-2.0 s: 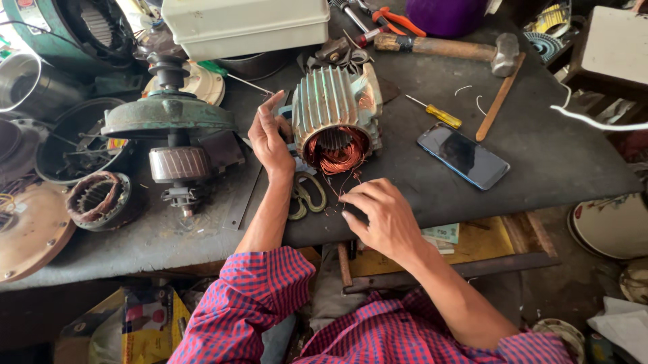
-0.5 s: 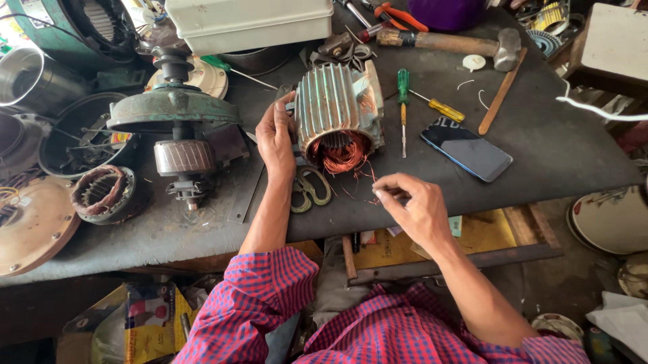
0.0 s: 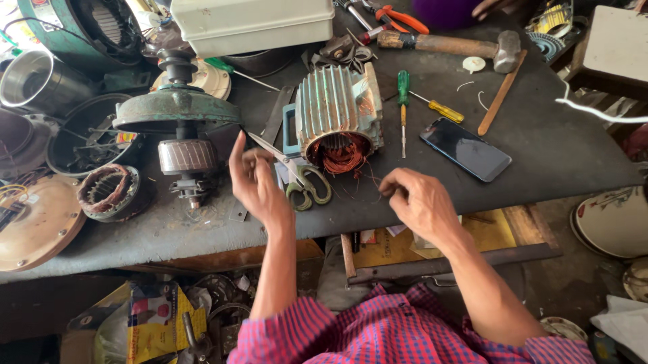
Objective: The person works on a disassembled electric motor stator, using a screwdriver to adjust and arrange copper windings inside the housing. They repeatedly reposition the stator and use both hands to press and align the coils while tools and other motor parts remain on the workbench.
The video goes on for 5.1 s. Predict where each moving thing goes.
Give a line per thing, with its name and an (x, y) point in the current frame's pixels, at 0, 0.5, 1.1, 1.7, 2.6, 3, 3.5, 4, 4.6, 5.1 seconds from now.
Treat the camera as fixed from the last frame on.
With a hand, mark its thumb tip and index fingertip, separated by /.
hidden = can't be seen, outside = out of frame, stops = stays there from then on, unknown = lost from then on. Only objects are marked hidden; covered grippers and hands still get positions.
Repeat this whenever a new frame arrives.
green-handled scissors: (297, 173) (297, 173) (297, 173) (297, 173) (282, 164) (279, 153) stops
left hand: (261, 158)/(245, 136) (268, 200)/(266, 179) (357, 171)/(335, 133) (349, 170)/(328, 139) (338, 175)/(327, 135) (334, 171)/(334, 133) (325, 161)/(337, 130) (320, 169)/(347, 142) (337, 174)/(337, 143) (338, 171)/(334, 151)
right hand: (397, 191)/(386, 185) (382, 170)/(385, 162) (382, 157)/(385, 154) (365, 164)/(369, 156) (349, 172)/(349, 162) (352, 167)/(344, 159) (335, 169)/(344, 161) (347, 169)/(344, 165) (351, 174)/(354, 148) (350, 167)/(356, 158)

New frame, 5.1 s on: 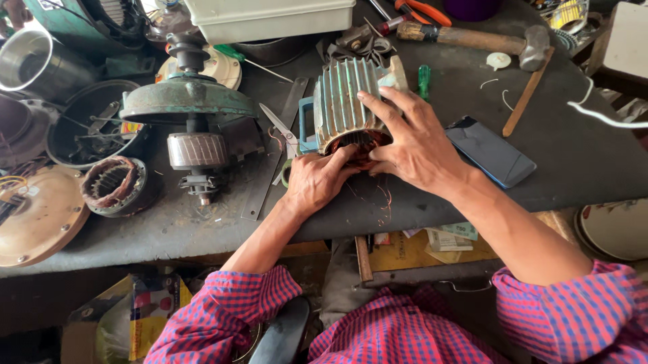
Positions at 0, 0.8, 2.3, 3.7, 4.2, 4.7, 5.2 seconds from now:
green-handled scissors: (292, 144) (292, 144) (292, 144) (297, 131) (297, 121) stops
left hand: (356, 170)/(352, 149) (355, 167)/(349, 140) (349, 190)/(291, 158) (345, 160)/(287, 132) (356, 153)/(289, 120) (353, 158)/(291, 120) (351, 158)/(292, 119)
right hand: (369, 167)/(375, 157) (365, 174)/(376, 166) (358, 170)/(362, 159) (352, 166)/(355, 155) (368, 171)/(373, 157) (366, 165)/(375, 156) (369, 161)/(375, 156)

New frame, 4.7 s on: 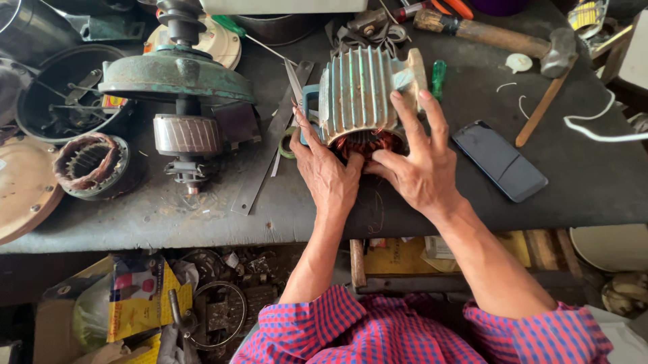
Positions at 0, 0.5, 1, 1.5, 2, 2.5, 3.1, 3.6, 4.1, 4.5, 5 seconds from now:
right hand: (368, 165)/(379, 156) (372, 161)/(379, 156) (385, 173)/(383, 151) (386, 166)/(391, 154) (370, 181)/(383, 162) (368, 169)/(378, 164) (369, 161)/(378, 161) (379, 167)/(378, 162) (380, 151)/(422, 114) (380, 146)/(430, 95) (381, 144)/(425, 96)

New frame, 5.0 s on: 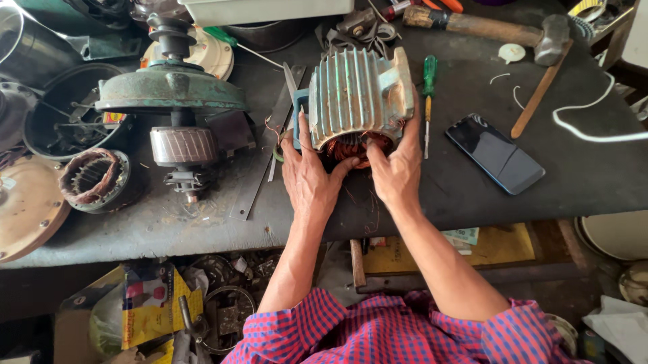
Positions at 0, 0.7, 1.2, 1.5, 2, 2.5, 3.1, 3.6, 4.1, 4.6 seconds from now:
finned motor stator with copper windings: (352, 106) (359, 99) (363, 99) (364, 100) (365, 102) (367, 98) (365, 100) (365, 99) (365, 101) (363, 104)
left hand: (356, 161)/(294, 111) (372, 168)/(322, 126) (371, 171)/(319, 124) (379, 174)/(319, 125) (385, 176)/(317, 124) (383, 180)/(317, 124) (384, 179)/(317, 125) (389, 173)/(317, 125) (391, 172)/(317, 125) (375, 201)/(340, 172)
right hand: (374, 143)/(414, 93) (389, 127)/(414, 74) (411, 173)/(412, 154) (436, 163)/(429, 157) (429, 181)/(419, 168) (411, 186)/(406, 176) (399, 153)/(388, 142) (399, 164)/(393, 158) (412, 169)/(396, 166) (428, 139)/(412, 139)

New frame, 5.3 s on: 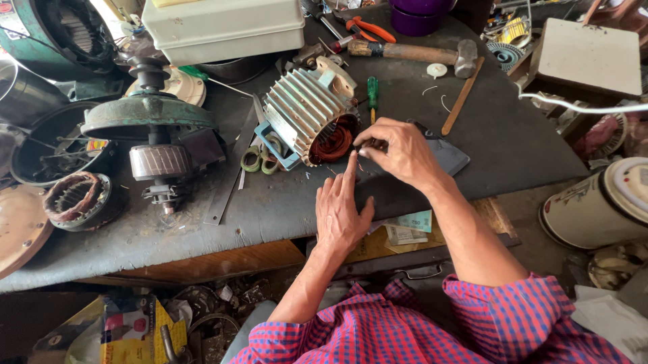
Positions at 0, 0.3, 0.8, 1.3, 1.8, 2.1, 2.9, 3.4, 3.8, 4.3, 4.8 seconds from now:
left hand: (368, 200)/(349, 153) (367, 201)/(368, 189) (342, 164)/(345, 157) (340, 157)/(340, 151) (337, 154)/(336, 146) (337, 154)/(337, 141) (338, 152)/(338, 133) (355, 185)/(339, 139) (356, 191)/(338, 134) (356, 188)/(334, 138) (355, 187)/(331, 138)
right hand: (362, 153)/(359, 142) (356, 161)/(355, 150) (354, 154)/(344, 155) (356, 145)/(334, 127) (356, 174)/(359, 160) (372, 175)/(365, 173) (360, 188)/(356, 181) (362, 169)/(364, 161) (367, 171)/(355, 162) (368, 166)/(367, 155) (371, 178)/(366, 171)

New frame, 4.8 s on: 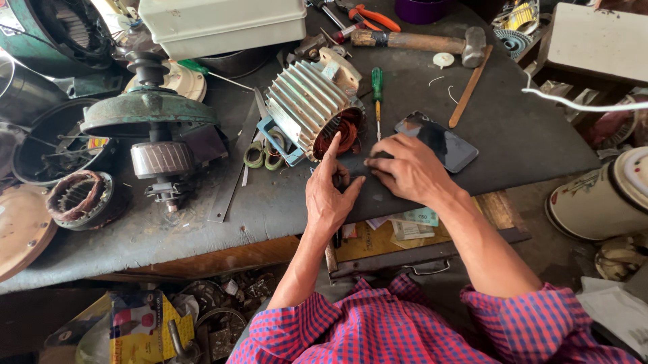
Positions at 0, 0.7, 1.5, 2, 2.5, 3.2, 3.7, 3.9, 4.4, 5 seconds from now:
left hand: (360, 182)/(336, 132) (359, 180)/(337, 135) (361, 182)/(341, 136) (362, 181)/(342, 136) (361, 181)/(341, 138) (363, 175)/(338, 137) (362, 185)/(355, 146) (368, 189)/(370, 171) (371, 187)/(368, 183) (371, 188)/(366, 180)
right hand: (377, 173)/(372, 165) (392, 169)/(391, 159) (380, 158)/(374, 153) (392, 158)/(387, 148) (381, 169)/(374, 163) (382, 183)/(372, 154) (394, 155)/(391, 146) (382, 148)/(379, 132) (374, 138)/(373, 128) (368, 156)/(371, 132)

